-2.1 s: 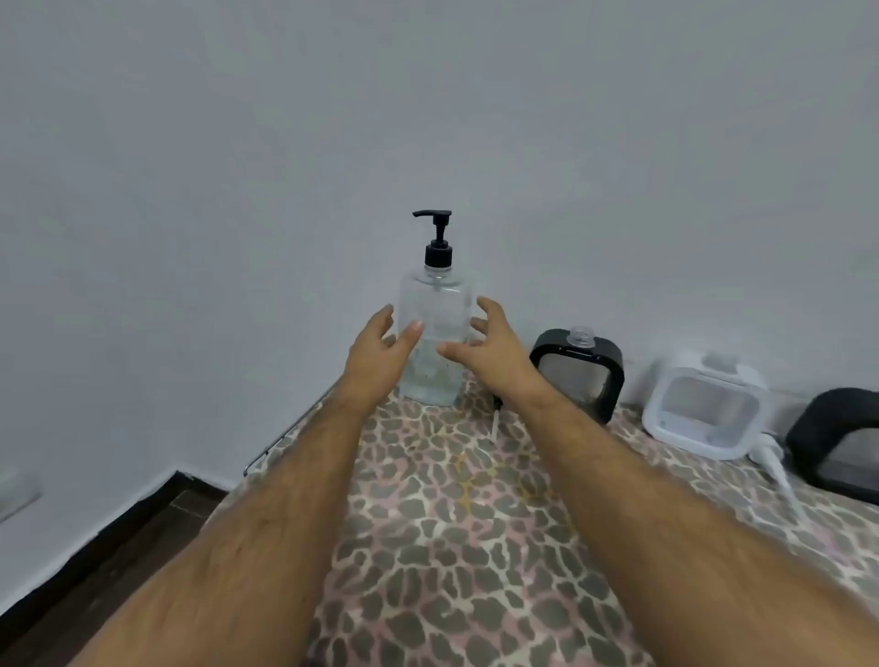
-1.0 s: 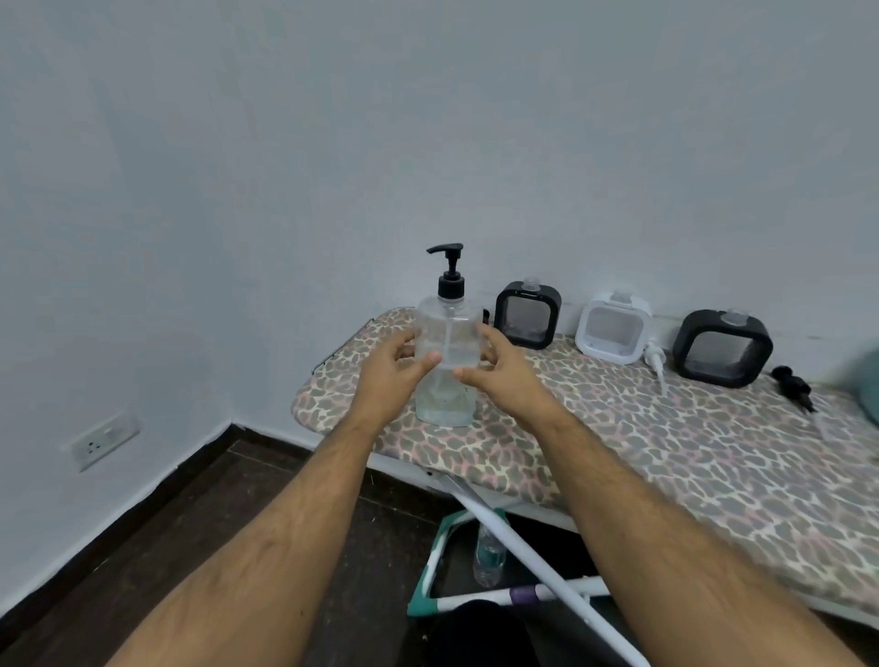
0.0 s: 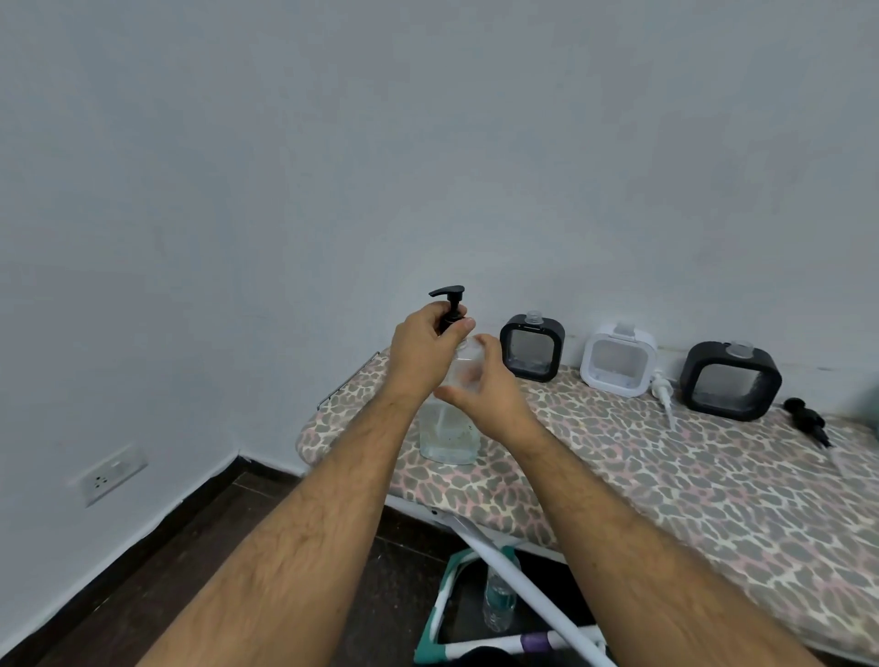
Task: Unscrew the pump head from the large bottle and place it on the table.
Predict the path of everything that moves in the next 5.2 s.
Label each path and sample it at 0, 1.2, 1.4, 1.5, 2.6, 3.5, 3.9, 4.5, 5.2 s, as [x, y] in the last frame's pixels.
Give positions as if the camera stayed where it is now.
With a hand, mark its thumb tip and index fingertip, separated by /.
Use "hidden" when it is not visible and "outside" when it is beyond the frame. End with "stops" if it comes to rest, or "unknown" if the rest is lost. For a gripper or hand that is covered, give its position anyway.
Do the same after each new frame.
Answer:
black pump head with long tube: [452, 311] [456, 317] [455, 317] [455, 317] [454, 315] [456, 314] [455, 311] [432, 214] [409, 165]
left hand: [468, 319]/[467, 313] [457, 327]/[467, 311] [441, 331]/[439, 310] [446, 331]/[440, 307] [456, 331]/[439, 305] [464, 329]/[441, 298] [469, 324]/[456, 302] [448, 234]/[442, 218] [427, 185]/[422, 170]
right hand: [433, 385]/[477, 333] [439, 386]/[480, 335] [439, 388]/[479, 334] [440, 389]/[479, 335] [442, 392]/[479, 333] stops

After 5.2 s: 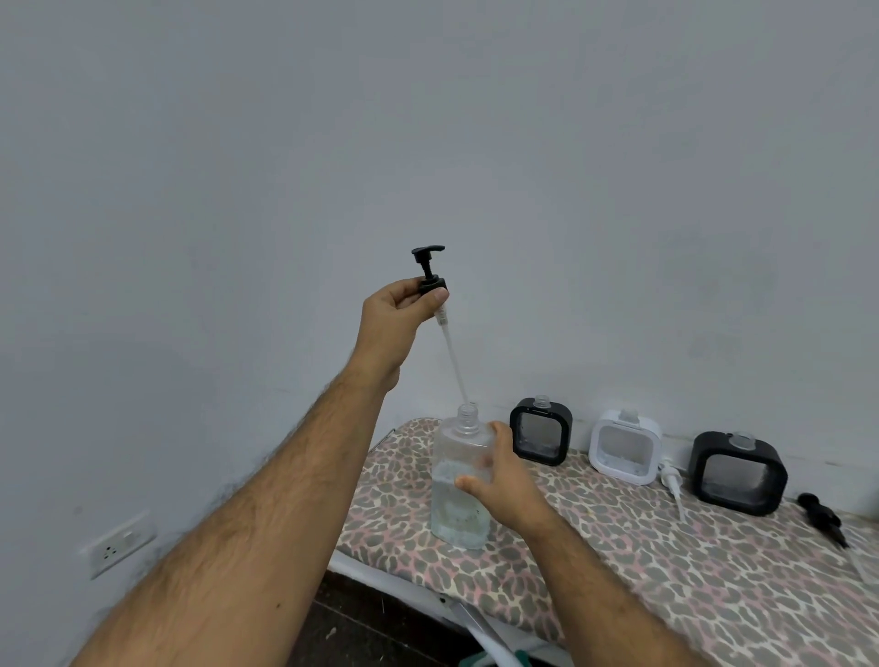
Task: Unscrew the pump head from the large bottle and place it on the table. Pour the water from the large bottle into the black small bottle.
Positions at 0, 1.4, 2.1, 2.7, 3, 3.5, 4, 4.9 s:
black pump head with long tube: [430, 279] [370, 387] [419, 454] [421, 459] [422, 462] stops
left hand: [444, 295]/[440, 283] [381, 388]/[377, 402] [427, 460]/[412, 477] [425, 422]/[444, 436] [458, 469]/[437, 436] [451, 465]/[433, 448] [571, 476]/[552, 462] [531, 405]/[508, 408]
right hand: [456, 479]/[486, 422] [454, 477]/[485, 417] [455, 475]/[487, 415] [454, 479]/[487, 415] [468, 490]/[488, 417] [485, 494]/[493, 452] [581, 474]/[591, 460] [564, 435]/[559, 410]

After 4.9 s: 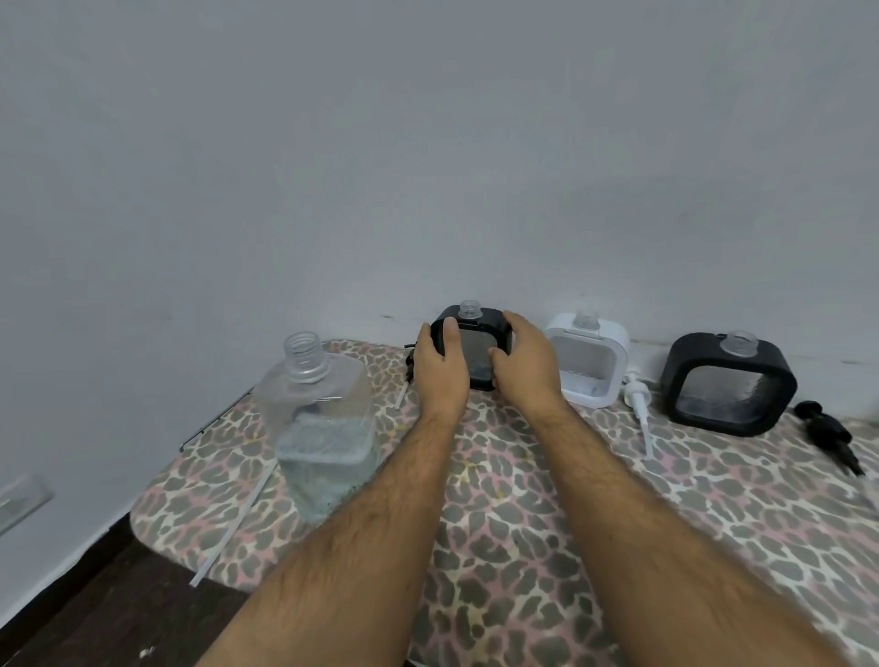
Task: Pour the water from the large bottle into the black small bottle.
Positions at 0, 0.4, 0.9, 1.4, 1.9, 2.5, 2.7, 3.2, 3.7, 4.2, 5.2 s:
large clear plastic bottle: [320, 432] [320, 432] [320, 432] [320, 432] [320, 432] [320, 432] [320, 432] [330, 454] [363, 448] [441, 460] [465, 447]
small black square bottle: [472, 347] [477, 384] [534, 468] [571, 500] [572, 509] [568, 521] [568, 521] [567, 515] [577, 516] [588, 524] [594, 530]
left hand: [450, 317]/[426, 322] [459, 367]/[426, 356] [497, 459]/[472, 408] [518, 488]/[508, 429] [519, 498]/[502, 437] [333, 481]/[289, 445] [306, 461]/[231, 416] [359, 487]/[320, 435] [397, 496]/[341, 434] [441, 499]/[417, 427] [439, 481]/[447, 408]
right hand: [498, 354]/[492, 319] [509, 376]/[515, 345] [589, 473]/[599, 435] [604, 530]/[648, 459] [570, 529]/[613, 485] [564, 545]/[604, 486] [566, 545]/[606, 482] [564, 541]/[604, 499] [559, 546]/[608, 497] [565, 557]/[618, 516] [563, 562]/[619, 546]

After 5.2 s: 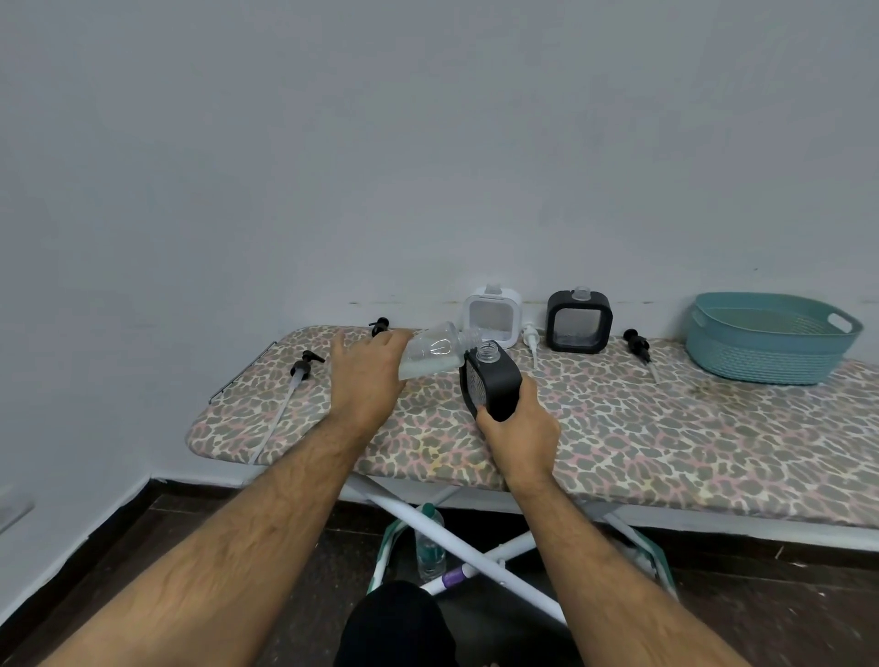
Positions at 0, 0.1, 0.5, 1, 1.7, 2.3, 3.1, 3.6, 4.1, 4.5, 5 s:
left hand: [405, 376]/[407, 332] [405, 377]/[406, 332] [404, 372]/[408, 329] [392, 365]/[407, 325] [389, 359]/[409, 323] stops

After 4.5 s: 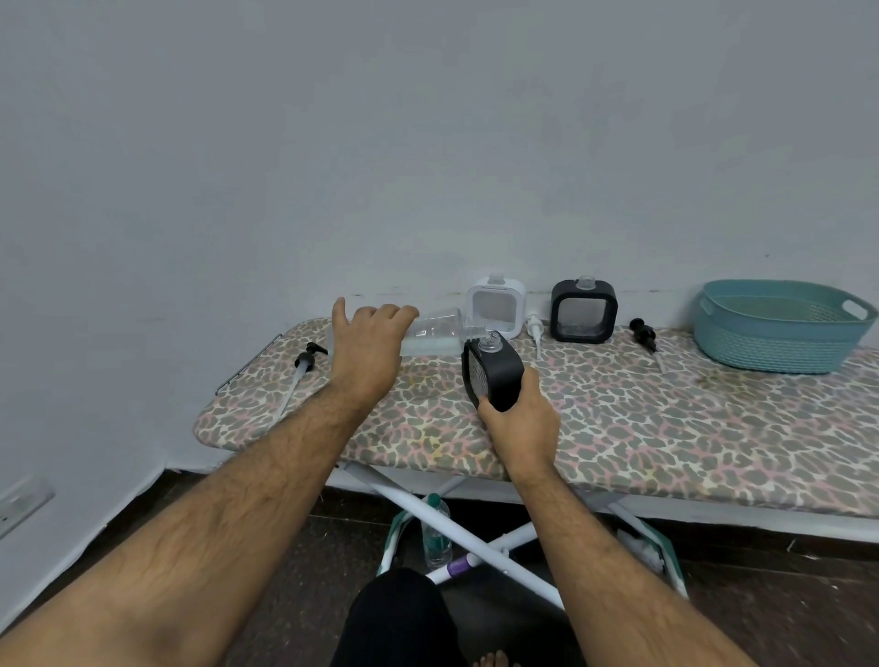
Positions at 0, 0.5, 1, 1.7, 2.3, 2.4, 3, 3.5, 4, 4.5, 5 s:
left hand: [386, 348]/[411, 311] [387, 350]/[411, 311] [388, 350]/[410, 311] [389, 348]/[411, 309] [386, 347]/[410, 308] [386, 347]/[411, 309] [384, 346]/[410, 311] [382, 344]/[410, 309] [382, 343]/[411, 309] [387, 349]/[409, 313] [407, 365]/[403, 320]

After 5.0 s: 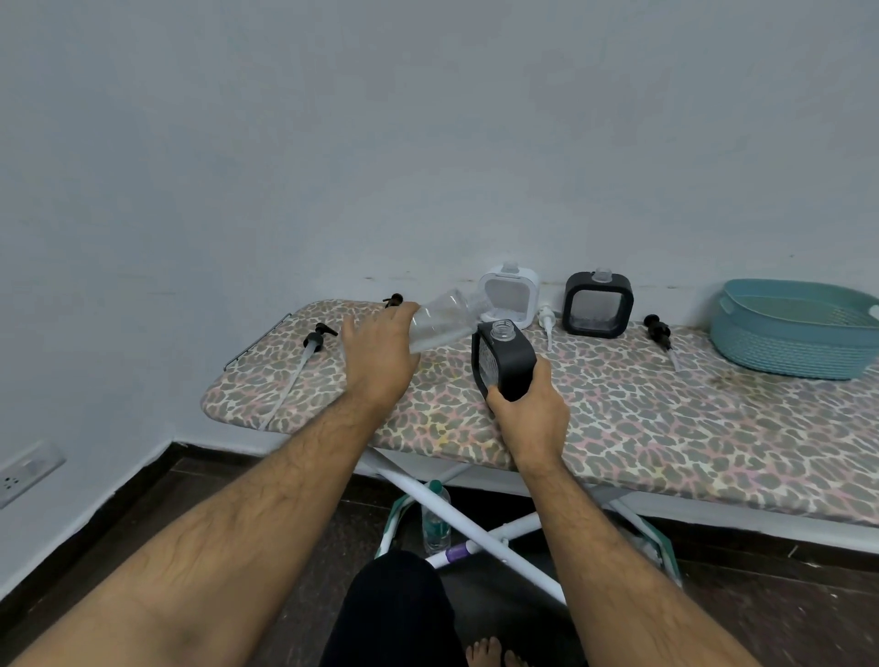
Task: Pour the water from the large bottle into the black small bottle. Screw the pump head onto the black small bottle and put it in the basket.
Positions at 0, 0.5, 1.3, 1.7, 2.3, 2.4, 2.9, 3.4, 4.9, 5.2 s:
large clear plastic bottle: [427, 326] [359, 325] [341, 333] stops
small black square bottle: [503, 360] [504, 362] [503, 365] [493, 367] [455, 379] [441, 378] [414, 379] [467, 361] [505, 358] [503, 363]
black pump head with short tube: [394, 300] [394, 300] [394, 300] [394, 300] [394, 300] [394, 300] [394, 300] [394, 300] [430, 304] [450, 279]
left hand: [417, 349]/[414, 304] [381, 342]/[347, 316] [348, 346]/[308, 334] [439, 377]/[423, 349] [446, 393]/[424, 358] [432, 394]/[411, 362] [406, 397]/[380, 367] [454, 376]/[434, 346] [424, 311]/[417, 304] [459, 290]/[448, 284]
right hand: [493, 387]/[516, 370] [493, 387]/[517, 370] [494, 385]/[520, 371] [503, 391]/[515, 355] [480, 394]/[475, 359] [466, 393]/[459, 356] [460, 336]/[453, 321] [487, 368]/[475, 335] [519, 371]/[522, 336] [515, 378]/[519, 339]

